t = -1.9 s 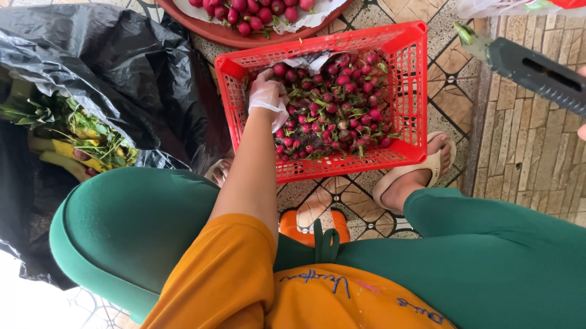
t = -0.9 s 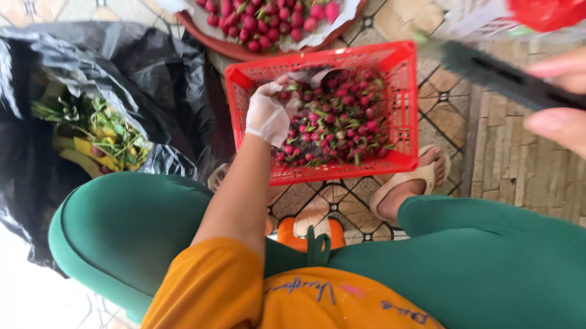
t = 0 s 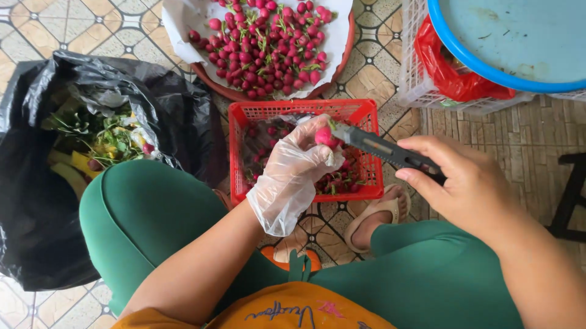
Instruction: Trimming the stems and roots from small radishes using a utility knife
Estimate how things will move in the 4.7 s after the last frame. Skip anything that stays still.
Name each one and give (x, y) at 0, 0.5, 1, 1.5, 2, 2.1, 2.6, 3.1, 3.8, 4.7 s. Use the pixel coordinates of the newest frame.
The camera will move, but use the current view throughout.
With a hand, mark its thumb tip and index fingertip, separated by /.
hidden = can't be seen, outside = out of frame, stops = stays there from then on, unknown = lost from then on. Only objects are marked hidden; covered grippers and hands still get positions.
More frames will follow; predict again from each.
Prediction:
black utility knife: (386, 151) (372, 143) (374, 144) (368, 158) (368, 156) (372, 155) (369, 158) (376, 150) (377, 147) (372, 155)
red radish with green stem: (325, 137) (317, 135) (321, 136) (315, 136) (315, 135) (317, 135) (315, 140) (316, 141) (313, 143) (316, 137)
left hand: (329, 148)/(326, 122) (314, 149)/(319, 122) (319, 145)/(320, 123) (318, 147)/(322, 117) (319, 145)/(324, 118) (309, 138)/(323, 120) (327, 152)/(315, 117) (324, 151)/(313, 116) (323, 153)/(311, 117) (317, 143)/(311, 120)
right hand: (405, 175)/(405, 145) (388, 164)/(392, 139) (390, 167)/(397, 141) (388, 178)/(380, 157) (388, 175)/(383, 150) (389, 173)/(385, 148) (388, 175)/(380, 154) (394, 168)/(388, 146) (399, 165)/(396, 147) (390, 171)/(387, 149)

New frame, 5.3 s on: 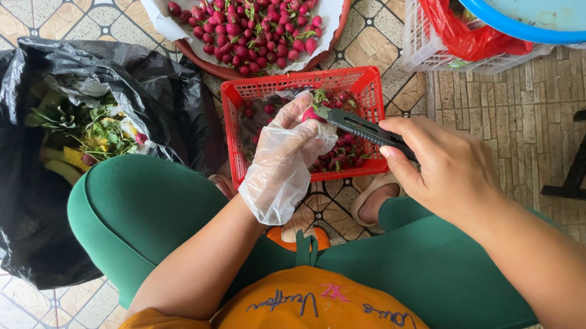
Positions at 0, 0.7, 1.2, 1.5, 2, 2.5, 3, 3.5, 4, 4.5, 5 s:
black utility knife: (369, 131) (375, 120) (374, 126) (373, 134) (373, 130) (370, 130) (368, 132) (369, 130) (384, 125) (382, 118) (378, 122)
red radish with green stem: (312, 116) (317, 120) (310, 116) (306, 114) (309, 117) (309, 113) (316, 115) (320, 120) (316, 126) (313, 128) (308, 128)
left hand: (315, 121)/(310, 97) (320, 127)/(311, 98) (311, 121)/(297, 88) (313, 123)/(292, 87) (322, 129)/(290, 86) (308, 118)/(294, 86) (308, 116)/(303, 90) (307, 122)/(310, 92) (307, 137)/(311, 89) (305, 134)/(320, 93) (301, 131)/(318, 96)
right hand: (389, 148)/(386, 125) (397, 141)/(396, 117) (400, 147)/(397, 123) (394, 151)/(390, 129) (394, 146)/(389, 128) (394, 148)/(384, 130) (393, 151)/(383, 135) (395, 148)/(388, 130) (411, 145)/(400, 128) (415, 137)/(401, 124) (409, 138)/(396, 125)

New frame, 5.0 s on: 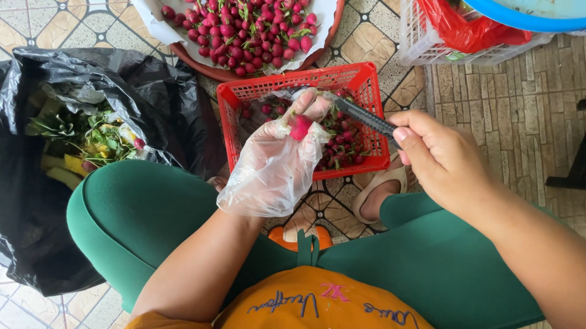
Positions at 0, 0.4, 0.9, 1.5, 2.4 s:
black utility knife: (371, 120) (386, 117) (384, 116) (386, 115) (424, 92)
left hand: (293, 132)/(309, 95) (319, 131)/(300, 82) (321, 140)/(299, 83) (293, 108)/(316, 105) (194, 26)/(203, 29)
right hand: (403, 134)/(389, 122) (414, 131)/(405, 123) (413, 132)/(405, 122) (415, 131)/(407, 121) (452, 105)/(440, 96)

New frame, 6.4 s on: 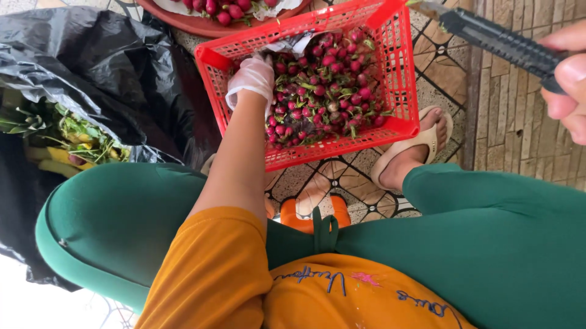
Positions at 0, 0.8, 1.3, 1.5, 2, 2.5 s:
black utility knife: (502, 44) (467, 68) (406, 119) (404, 121) (427, 87) (434, 82)
small bright pink radish: hidden hidden (308, 125) (296, 100) (287, 107) (300, 96)
left hand: (268, 111)/(260, 59) (276, 59)/(280, 47) (331, 147)/(317, 109) (308, 129)/(303, 72) (264, 107)/(289, 115) (282, 103)/(304, 95)
right hand: (564, 65)/(540, 41) (532, 90)/(498, 71) (472, 149)/(441, 121) (458, 151)/(433, 122) (480, 116)/(460, 90) (494, 112)/(474, 86)

